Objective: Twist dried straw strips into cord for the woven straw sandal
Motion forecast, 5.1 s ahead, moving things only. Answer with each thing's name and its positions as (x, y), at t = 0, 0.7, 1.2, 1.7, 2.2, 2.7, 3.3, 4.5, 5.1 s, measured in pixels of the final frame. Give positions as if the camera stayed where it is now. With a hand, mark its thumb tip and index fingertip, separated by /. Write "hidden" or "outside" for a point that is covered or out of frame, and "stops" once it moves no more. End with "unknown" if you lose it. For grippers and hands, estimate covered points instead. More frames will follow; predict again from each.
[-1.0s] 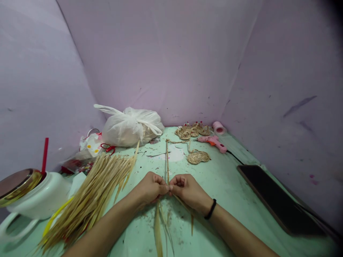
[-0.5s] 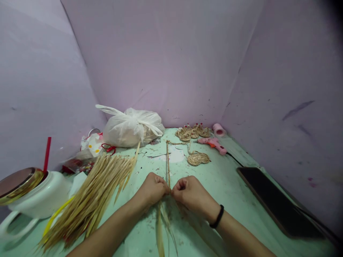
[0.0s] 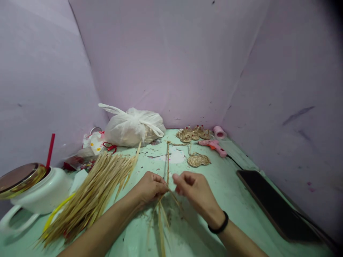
left hand: (166, 191)/(166, 192) (160, 196)/(159, 204) (170, 203)/(168, 209) (167, 192)/(162, 196) (165, 196)/(161, 196) (165, 194)/(163, 195) (167, 195)/(164, 197) (171, 210)/(169, 211) (166, 199)/(162, 201)
right hand: (170, 182)/(175, 193) (168, 191)/(168, 196) (166, 189)/(170, 193) (166, 189)/(168, 195) (169, 201)/(168, 210) (169, 183)/(169, 192) (163, 192)/(162, 191) (166, 194)/(170, 196) (169, 198)/(170, 200)

